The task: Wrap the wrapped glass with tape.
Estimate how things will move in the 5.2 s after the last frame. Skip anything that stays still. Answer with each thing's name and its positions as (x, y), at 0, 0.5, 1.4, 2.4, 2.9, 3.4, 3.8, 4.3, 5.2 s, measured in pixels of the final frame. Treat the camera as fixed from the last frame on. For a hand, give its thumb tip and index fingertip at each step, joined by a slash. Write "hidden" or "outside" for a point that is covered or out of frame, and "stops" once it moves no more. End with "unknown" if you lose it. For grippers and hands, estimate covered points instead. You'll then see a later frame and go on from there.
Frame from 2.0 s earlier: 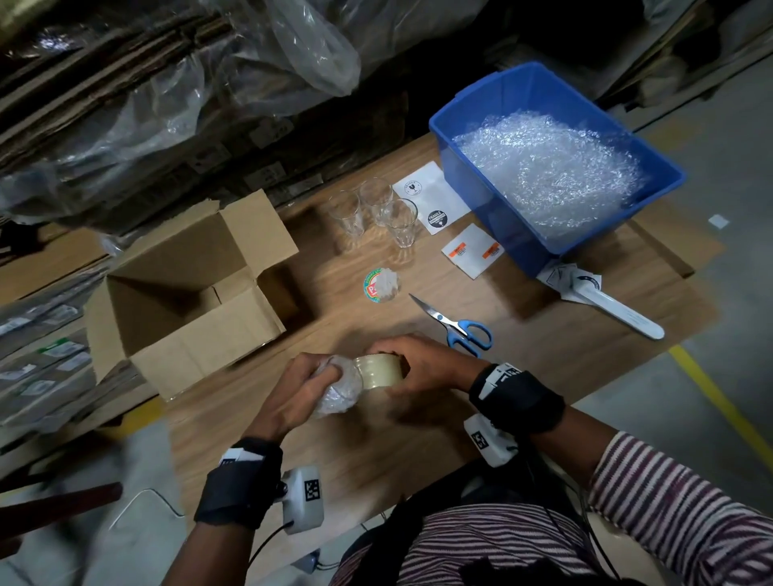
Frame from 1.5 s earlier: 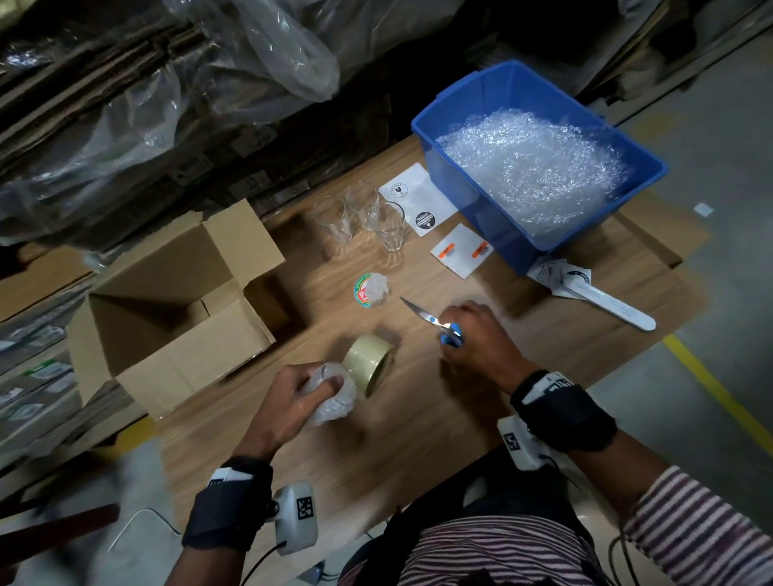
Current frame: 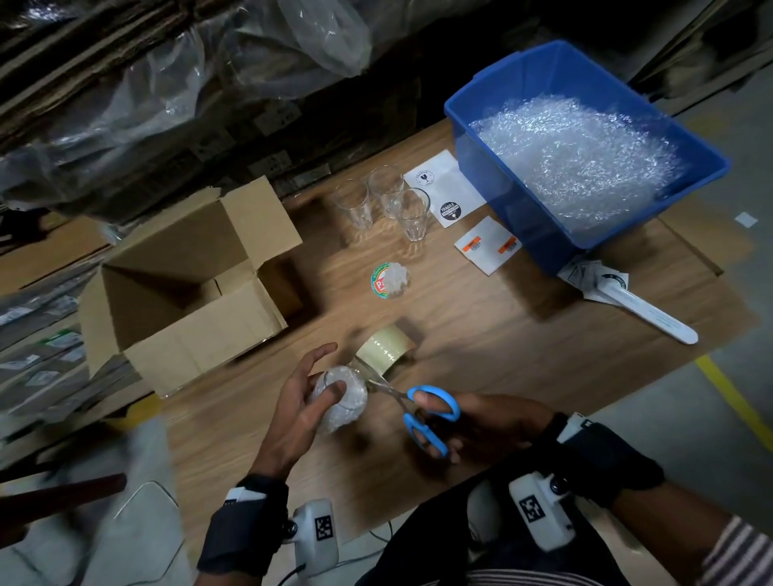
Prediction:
bubble-wrapped glass: (339, 398) (338, 398) (328, 406) (340, 411) (369, 376) (379, 316) (382, 263) (362, 231) (365, 235)
roll of packing tape: (385, 352) (385, 352) (385, 352) (427, 281) (501, 306) (514, 311) stops
blue-handled scissors: (408, 405) (400, 407) (416, 412) (426, 426) (426, 426) (426, 426) (426, 426) hidden hidden
left hand: (342, 386)/(339, 346) (343, 385)/(339, 344) (326, 399)/(335, 350) (346, 387)/(352, 370) (390, 378)/(378, 339) (370, 273)/(370, 265) (340, 219)/(358, 220) (305, 187)/(377, 188) (320, 195)/(381, 192)
right hand: (413, 392)/(419, 435) (402, 393)/(411, 433) (421, 432)/(440, 445) (404, 305)/(467, 246) (498, 323)/(510, 245) (384, 317)/(358, 265) (382, 322)/(373, 217) (386, 271)/(378, 191) (372, 288)/(358, 194)

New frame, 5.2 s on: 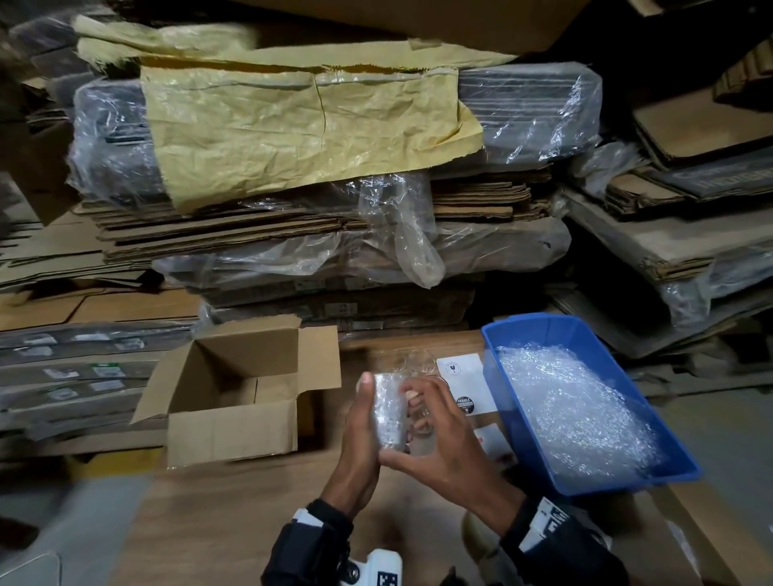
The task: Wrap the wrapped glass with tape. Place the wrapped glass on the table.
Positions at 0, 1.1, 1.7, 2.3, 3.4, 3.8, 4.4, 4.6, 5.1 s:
bubble-wrapped glass: (390, 414) (378, 424) (390, 432) (402, 452) (445, 324) (432, 342) (440, 355) (448, 363) (440, 353)
left hand: (372, 376)/(412, 387) (358, 405)/(378, 415) (371, 403)/(377, 393) (401, 420)/(392, 411) (390, 369)/(382, 353) (396, 377)/(380, 353) stops
right hand: (379, 456)/(396, 387) (359, 453)/(360, 374) (364, 475)/(386, 396) (390, 453)/(410, 403) (439, 328)/(454, 337) (424, 347)/(439, 353) (434, 356)/(453, 369) (439, 361)/(456, 372) (431, 358)/(452, 363)

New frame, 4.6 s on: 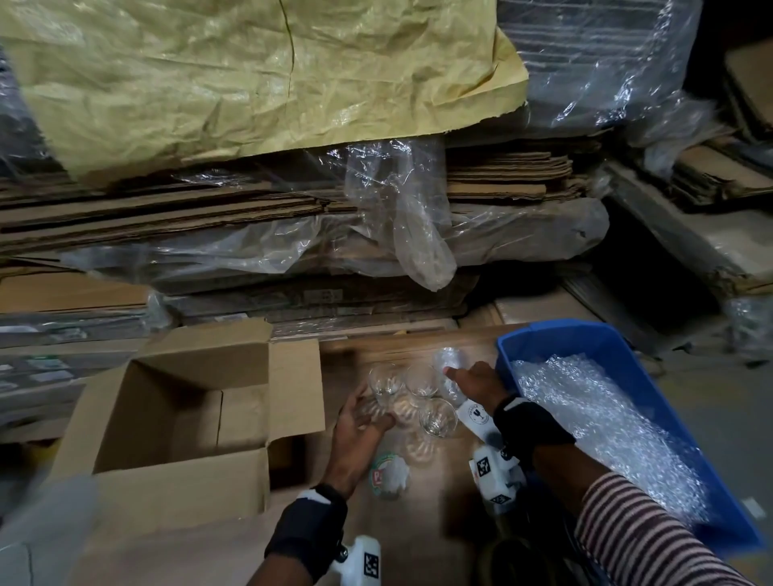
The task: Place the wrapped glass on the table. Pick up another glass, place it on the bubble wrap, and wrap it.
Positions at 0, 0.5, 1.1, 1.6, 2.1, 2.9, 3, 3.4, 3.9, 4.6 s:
clear drinking glass: (434, 423) (434, 423) (434, 423) (435, 426) (422, 459) outside outside outside outside outside
left hand: (391, 417)/(368, 384) (393, 416)/(372, 381) (411, 439)/(407, 421) (441, 455)/(435, 416) (407, 478)/(411, 454) outside/(368, 583) outside outside/(369, 584) (556, 558)/(554, 506) (595, 496)/(585, 446)
right hand: (442, 370)/(459, 381) (433, 368)/(455, 371) (476, 392)/(467, 382) (445, 448)/(446, 407) (424, 488)/(428, 453) outside outside outside/(406, 570) (594, 490)/(600, 475) (605, 455)/(614, 448)

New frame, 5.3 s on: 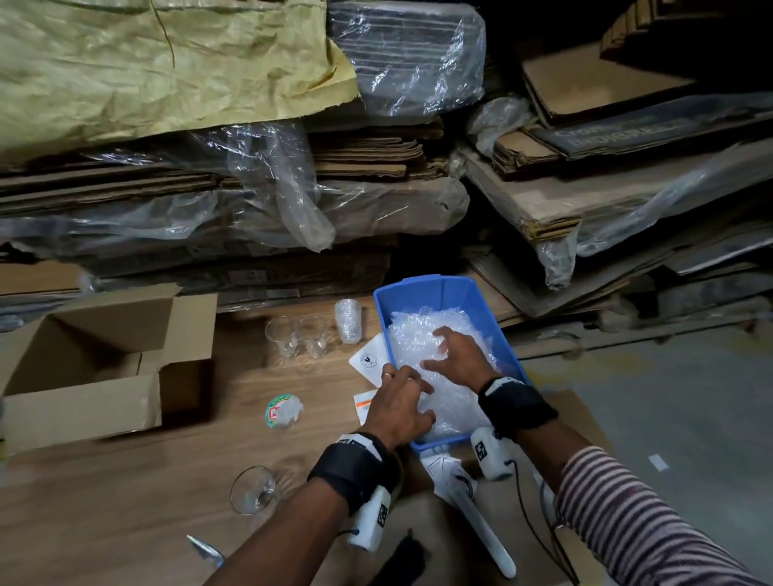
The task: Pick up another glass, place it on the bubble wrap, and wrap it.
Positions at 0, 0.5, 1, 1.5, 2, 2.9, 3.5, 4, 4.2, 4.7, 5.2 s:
small bubble wrap sheet: hidden (439, 352) (425, 336) (448, 328) (505, 333) (531, 313) (465, 332) (377, 387) (352, 387) (272, 433) (235, 425)
left hand: (430, 411)/(430, 383) (432, 357)/(402, 313) (410, 342)/(390, 302) (440, 328)/(441, 328) (401, 325)/(391, 307) (463, 378)/(468, 354) (460, 330)/(462, 332) (368, 351)/(373, 353) (324, 352)/(337, 361) (245, 382)/(254, 348) (195, 363)/(217, 360)
right hand: (420, 365)/(433, 340) (436, 348)/(443, 340) (431, 338)/(439, 338) (446, 343)/(453, 331) (518, 336)/(529, 338) (567, 294)/(562, 287) (527, 285)/(513, 278) (416, 377)/(421, 378) (390, 389)/(393, 385) (324, 396)/(324, 406) (278, 379)/(271, 391)

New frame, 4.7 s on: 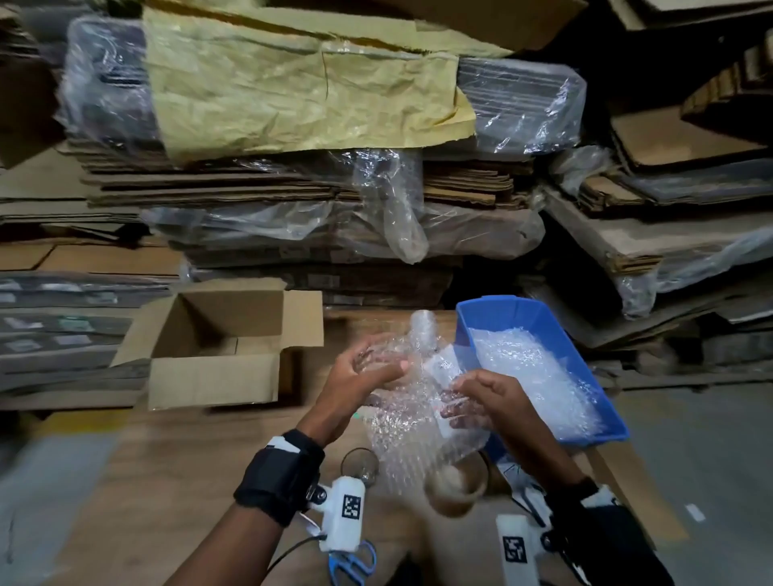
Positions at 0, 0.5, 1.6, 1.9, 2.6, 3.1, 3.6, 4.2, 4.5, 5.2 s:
small bubble wrap sheet: (414, 411) (391, 398) (389, 389) (393, 385) (392, 366) (390, 378) (394, 384) (380, 405) (389, 407) (379, 420)
left hand: (407, 362)/(397, 337) (365, 342)/(374, 343) (368, 396)/(373, 330) (371, 385)/(373, 350) (358, 343)/(363, 345) (373, 377)/(343, 337) (360, 397)/(363, 369) (345, 380)/(360, 388) (366, 427)/(369, 401) (351, 436)/(345, 404)
right hand: (458, 385)/(452, 394) (428, 364)/(418, 374) (413, 381)/(414, 361) (412, 395)/(411, 364) (416, 344)/(422, 349) (417, 382)/(424, 355) (429, 377)/(420, 367) (414, 395)/(409, 383) (411, 399)/(409, 361) (405, 418)/(391, 399)

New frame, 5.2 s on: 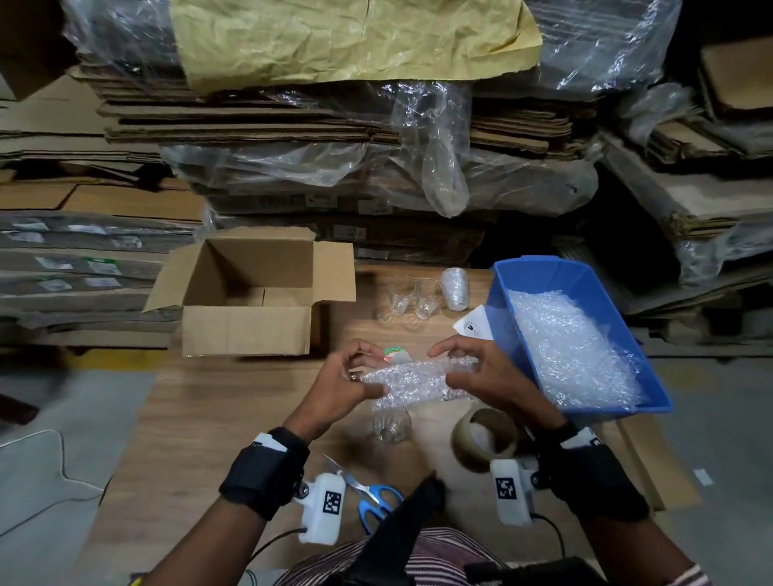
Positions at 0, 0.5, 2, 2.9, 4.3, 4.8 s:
clear drinking glass: (390, 423) (381, 421) (381, 424) (386, 424) (391, 389) (401, 386)
small bubble wrap sheet: (418, 381) (409, 414) (378, 424) (389, 422) (393, 389) (400, 387)
left hand: (388, 394)/(382, 362) (380, 446)/(393, 382) (386, 455)/(395, 410) (389, 456)/(395, 413) (386, 397)/(387, 360) (530, 356)/(528, 348)
right hand: (445, 381)/(431, 361) (434, 402)/(416, 396) (381, 441)/(385, 434) (378, 430)/(399, 405) (426, 397)/(422, 386) (557, 362)/(562, 355)

